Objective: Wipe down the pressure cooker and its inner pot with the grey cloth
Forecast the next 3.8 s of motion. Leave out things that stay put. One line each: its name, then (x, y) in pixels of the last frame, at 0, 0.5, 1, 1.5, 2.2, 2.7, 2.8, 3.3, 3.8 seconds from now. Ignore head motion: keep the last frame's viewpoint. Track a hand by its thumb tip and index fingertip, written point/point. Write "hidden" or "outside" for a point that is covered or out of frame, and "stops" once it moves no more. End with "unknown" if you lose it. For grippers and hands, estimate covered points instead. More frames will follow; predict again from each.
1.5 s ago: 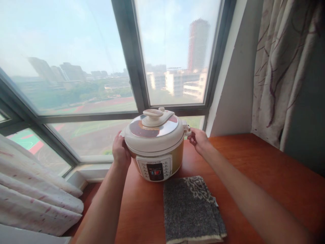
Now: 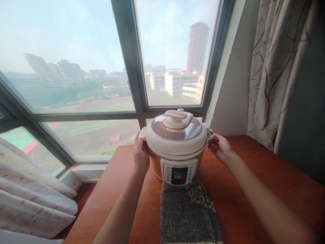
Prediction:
grey patterned cloth: (188, 213) (188, 213) (186, 211) (186, 211) (185, 206) (188, 206) (189, 207) (226, 206) hidden
left hand: (141, 136)/(142, 131) (143, 160)/(148, 163) (150, 165)/(154, 169) (150, 166)/(153, 170) (175, 239)/(188, 205) (178, 222)/(178, 220) (179, 222)/(178, 221) (172, 191)/(176, 192) (147, 129)/(146, 126)
right hand: (210, 133)/(211, 136) (206, 195)/(203, 200) (186, 237)/(174, 213) (181, 217)/(172, 208) (190, 213)/(178, 204) (192, 236)/(178, 200) (195, 231)/(179, 203) (231, 206)/(224, 201) unknown

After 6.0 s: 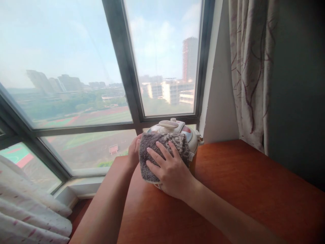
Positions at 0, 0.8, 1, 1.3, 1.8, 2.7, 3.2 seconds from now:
white and gold pressure cooker: (175, 152) (171, 156) stops
grey patterned cloth: (161, 155) (192, 141) (193, 136) (194, 132) (184, 146) (175, 119) (171, 128)
right hand: (154, 173)/(146, 163) (196, 143)/(190, 134) unknown

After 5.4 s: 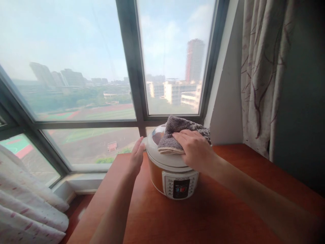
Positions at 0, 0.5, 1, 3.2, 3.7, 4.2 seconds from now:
grey patterned cloth: (181, 135) (202, 136) (183, 110) (205, 127) (200, 149) (170, 156)
right hand: (182, 149)/(173, 138) (199, 134)/(195, 129) (181, 105)/(177, 104) (209, 125)/(203, 128) (204, 165)/(202, 149) (151, 174)/(149, 158)

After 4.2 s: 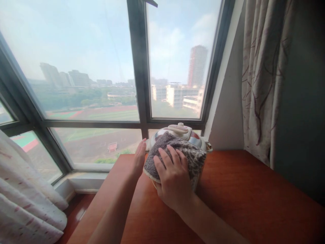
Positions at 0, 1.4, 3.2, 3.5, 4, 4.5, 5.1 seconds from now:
white and gold pressure cooker: (178, 161) (178, 162) (178, 161) (178, 161) (180, 168) stops
grey patterned cloth: (173, 157) (164, 144) (152, 139) (151, 140) (150, 153) (152, 153) (155, 154)
left hand: (145, 143)/(148, 139) (144, 154)/(149, 139) (161, 132)/(164, 128) (157, 136)/(159, 129) (154, 145)/(157, 134) (151, 150)/(157, 136) (155, 166)/(160, 141)
right hand: (154, 173)/(153, 158) (157, 159)/(155, 152) (191, 137)/(190, 130) (191, 137)/(190, 133) (195, 141)/(195, 132) (197, 141)/(194, 134) (197, 141)/(194, 135)

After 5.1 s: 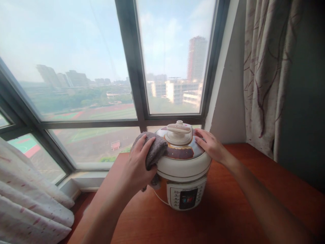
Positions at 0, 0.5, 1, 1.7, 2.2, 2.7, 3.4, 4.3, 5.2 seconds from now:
grey patterned cloth: (151, 152) (139, 150) (158, 137) (150, 141) (147, 142) (145, 163) (141, 145) (164, 173) (151, 132)
left hand: (151, 165)/(155, 139) (141, 139)/(141, 137) (157, 148)/(166, 133) (146, 148)/(151, 132) (141, 154)/(147, 137) (136, 185)/(143, 157) (145, 139)/(146, 136) (160, 198)/(178, 167) (158, 130)/(162, 128)

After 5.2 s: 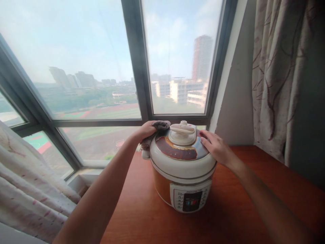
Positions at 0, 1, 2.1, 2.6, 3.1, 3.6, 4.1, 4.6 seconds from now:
grey patterned cloth: (155, 131) (158, 136) hidden (152, 137) (149, 157) (172, 170) (191, 173) (189, 173)
left hand: (162, 129)/(166, 127) (148, 147)/(158, 131) unknown
right hand: (201, 137)/(197, 132) (203, 136)/(198, 132) (203, 137)/(197, 132) (203, 136)/(198, 132) (203, 137)/(197, 132) (203, 137)/(197, 132) (213, 135)/(210, 128) (198, 189)/(196, 164)

